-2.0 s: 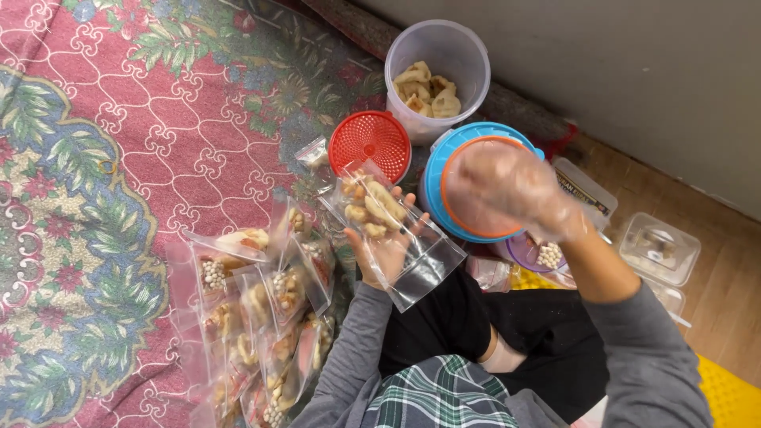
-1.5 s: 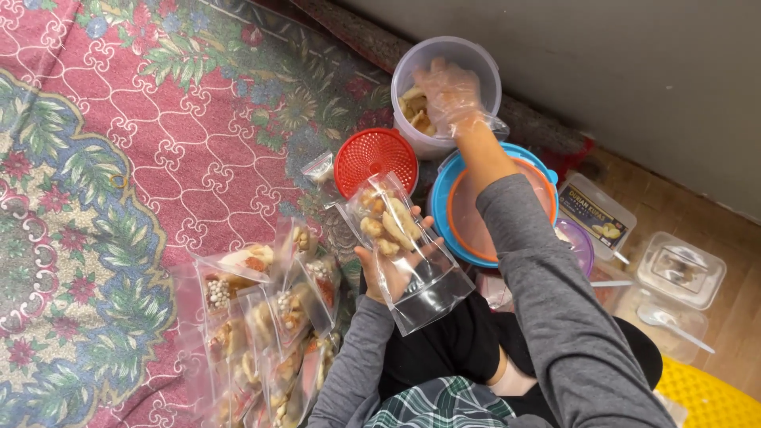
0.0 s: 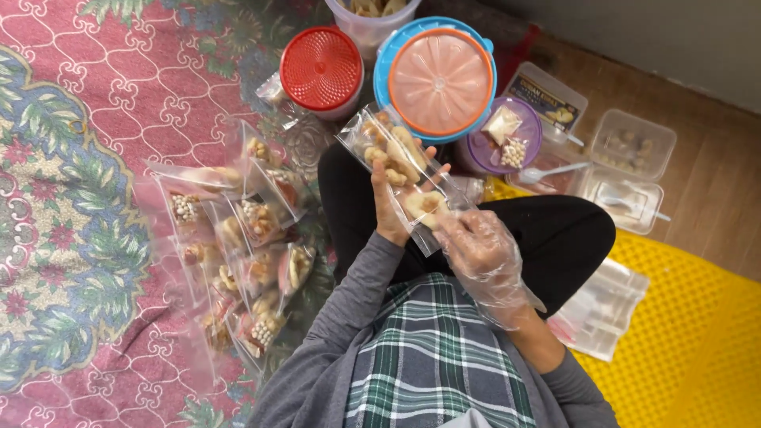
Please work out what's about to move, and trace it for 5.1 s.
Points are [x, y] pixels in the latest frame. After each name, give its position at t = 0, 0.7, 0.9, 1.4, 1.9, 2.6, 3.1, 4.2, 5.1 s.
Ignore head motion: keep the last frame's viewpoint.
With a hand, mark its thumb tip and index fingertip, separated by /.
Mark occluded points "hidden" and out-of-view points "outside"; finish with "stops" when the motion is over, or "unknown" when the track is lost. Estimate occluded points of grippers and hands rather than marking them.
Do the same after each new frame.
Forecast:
clear zip pouch of snacks: [407, 176] [427, 200] [430, 202] [442, 210] [447, 207] [447, 205] [424, 206] [403, 195] [406, 196]
pale folded dumpling: [426, 207] [448, 224] [454, 221] [440, 209] [445, 202] [444, 199] [429, 195] [403, 185] [404, 186]
small sachet of white balls: [512, 152] [512, 152] [512, 152] [512, 152] [512, 152] [512, 152] [512, 152] [511, 154] [433, 247]
left hand: [373, 160]/[400, 141] [397, 187]/[424, 159] [404, 193]/[427, 161] [419, 199]/[433, 172] [423, 196]/[436, 187] [406, 189]/[423, 174] [393, 187]/[436, 174] [361, 183]/[408, 154] [366, 182]/[405, 154]
right hand: [441, 229]/[443, 220] [459, 270]/[450, 248] [474, 267]/[475, 234] [456, 268]/[452, 221] [458, 253]/[461, 211] [466, 244]/[447, 217] [427, 254]/[425, 236] [517, 156]/[529, 120] [438, 264]/[432, 261]

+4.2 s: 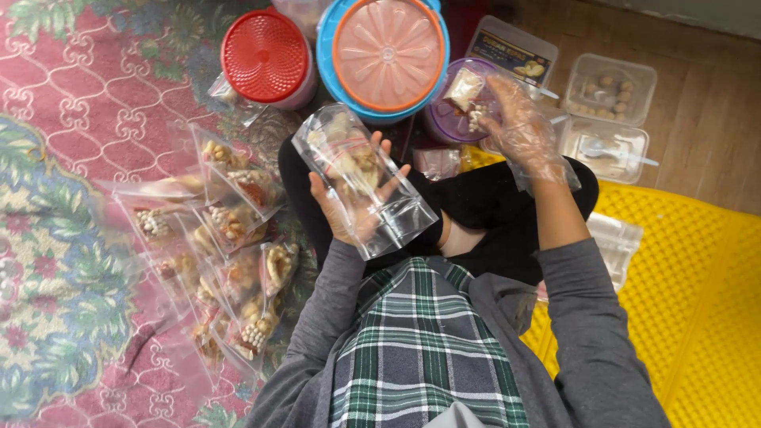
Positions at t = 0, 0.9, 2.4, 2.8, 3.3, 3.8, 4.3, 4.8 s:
pale folded dumpling: [359, 170] [360, 172] [360, 170] [362, 166] [361, 163] [360, 163] [366, 160] [344, 155]
small sachet of white balls: [478, 118] [394, 233] [362, 199] [359, 201] [356, 190] [363, 193] [370, 191] [348, 189]
left hand: [312, 175]/[361, 137] [318, 174]/[357, 137] [328, 178]/[359, 139] [331, 174]/[359, 132] [330, 175]/[359, 133] [332, 176]/[365, 137] [334, 177]/[363, 134] [309, 169]/[345, 129]
right hand: [481, 120]/[487, 79] [398, 251]/[390, 249] [406, 236]/[369, 228] [409, 237]/[375, 222] [401, 229]/[372, 212] [416, 217]/[376, 180] [417, 231]/[381, 214] [476, 200]/[455, 200]

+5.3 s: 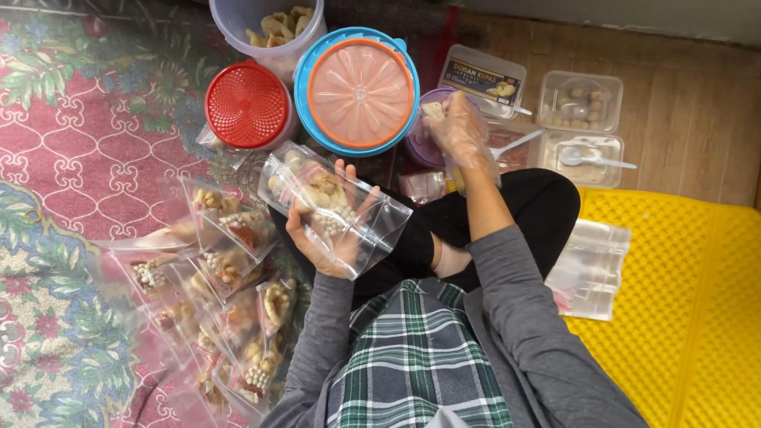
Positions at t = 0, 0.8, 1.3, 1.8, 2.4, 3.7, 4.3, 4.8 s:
clear zip pouch of snacks: [333, 208] [322, 206] [321, 210] [320, 210] [356, 202] [340, 209] stops
pale folded dumpling: [327, 193] [317, 191] [315, 196] [314, 195] [349, 187] [334, 195] stops
small sachet of white balls: [329, 221] [320, 219] [321, 225] [321, 225] [360, 215] [345, 222] stops
white and red seasoning sachets: [435, 114] [413, 186] hidden hidden [443, 270] [470, 209] [476, 195] [463, 127]
small empty clear bag: hidden hidden hidden hidden [410, 283] hidden [458, 217] [437, 146]
left hand: [290, 211]/[323, 166] [282, 209]/[309, 166] [279, 216]/[307, 171] [280, 215]/[309, 169] [320, 203]/[345, 162] [304, 215]/[327, 172] [304, 213]/[328, 171] [306, 208]/[331, 175]
right hand: [418, 123]/[444, 110] [438, 185]/[428, 182] [396, 174]/[396, 173] [410, 191]/[411, 191] [439, 259]/[452, 264] [459, 211]/[465, 207] [482, 179]/[482, 176] [482, 101]/[471, 102]

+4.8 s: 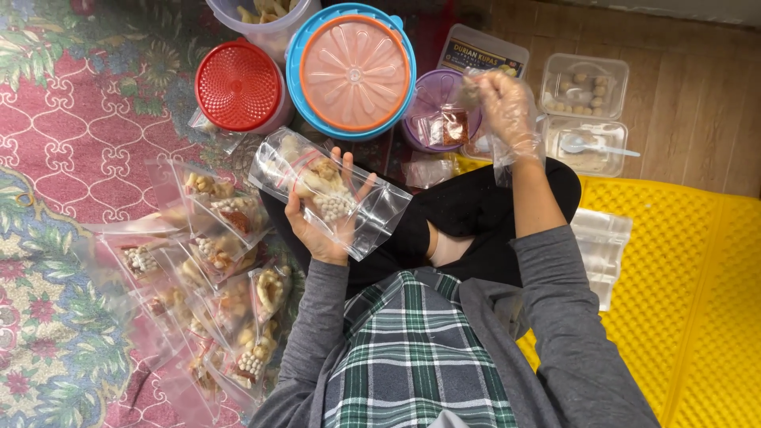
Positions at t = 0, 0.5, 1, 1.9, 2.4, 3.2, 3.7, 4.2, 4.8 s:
clear zip pouch of snacks: [328, 191] [338, 185] [338, 186] [349, 186] [359, 197] [381, 198] stops
pale folded dumpling: [323, 177] [331, 170] [332, 171] [344, 172] hidden hidden hidden hidden hidden
small sachet of white balls: [334, 206] [343, 198] [345, 200] [356, 200] [365, 213] hidden hidden hidden hidden
white and red seasoning sachets: [459, 109] [451, 124] [449, 125] [433, 260] [394, 225] [381, 209] [386, 205] [389, 196] [390, 195]
left hand: [294, 190]/[320, 157] [301, 186]/[327, 146] [305, 186]/[329, 147] [317, 187]/[341, 149] [334, 208]/[355, 157] [366, 202]/[373, 184] [371, 195]/[379, 175] [363, 190]/[377, 175] [360, 190]/[379, 175]
right hand: [479, 82]/[467, 83] [454, 127]/[465, 104] [454, 127]/[460, 107] [436, 253]/[427, 247] [416, 255]/[409, 219] [412, 241]/[393, 215] [409, 233]/[372, 214] [411, 254]/[384, 226] [463, 262]/[407, 250]

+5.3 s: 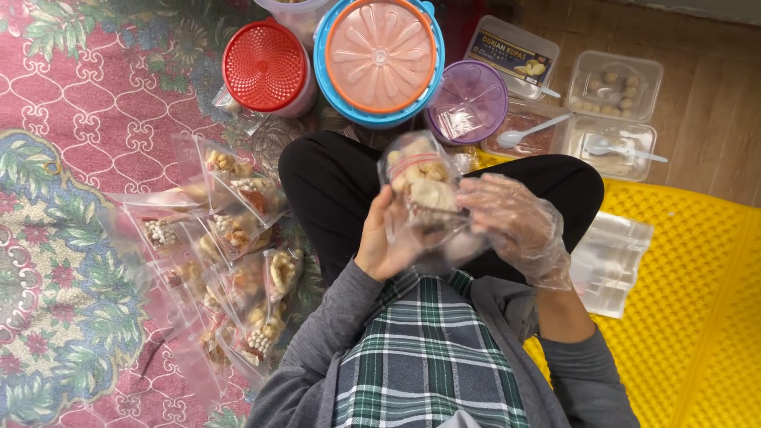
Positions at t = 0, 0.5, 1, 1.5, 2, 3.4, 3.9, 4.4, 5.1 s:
clear zip pouch of snacks: [428, 196] [444, 216] [438, 225] [439, 224] [438, 219] [442, 213] [452, 202] [439, 219] [307, 170]
small sachet of white balls: hidden [447, 211] [453, 215] [454, 216] [453, 217] [452, 217] [444, 217] [390, 201] [309, 177]
left hand: [387, 184]/[438, 181] [445, 223]/[447, 163] [454, 198]/[460, 193] [457, 201]/[462, 194] [457, 203]/[462, 195] [456, 198]/[456, 190] [432, 192]/[429, 198] [434, 194]/[434, 205] [234, 173]/[253, 174]
right hand: [465, 226]/[466, 214] [486, 184]/[487, 196] [477, 194]/[481, 195] [470, 199]/[474, 201] [461, 201]/[469, 204] [463, 196]/[470, 206] [477, 205]/[483, 175] [439, 208]/[443, 203] [528, 208]/[529, 213]

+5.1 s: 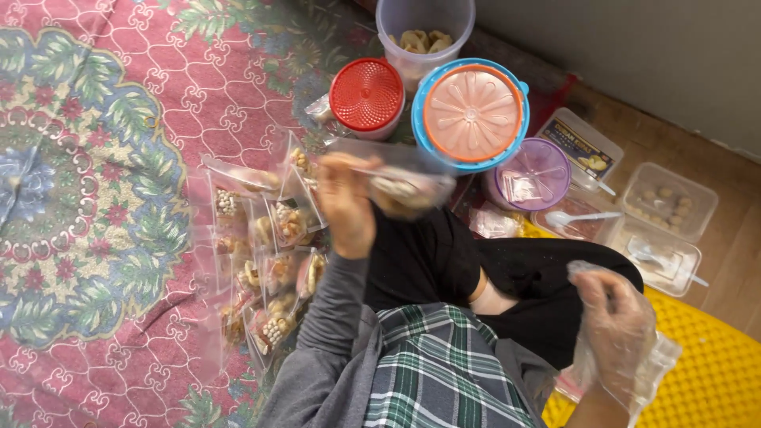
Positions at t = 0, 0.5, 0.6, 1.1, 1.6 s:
clear zip pouch of snacks: [398, 181] [267, 179] [253, 209] [153, 139] [249, 123]
small sachet of white balls: [398, 187] [257, 182] [247, 217] hidden hidden
left hand: [340, 163]/[353, 170] [196, 190]/[205, 184] [181, 223]/[191, 218] [58, 160]/[42, 152] [221, 121]/[215, 122]
right hand: [581, 276]/[579, 281] [548, 284]/[547, 285] [533, 276]/[532, 276] [509, 274]/[508, 271] [527, 287]/[526, 284]

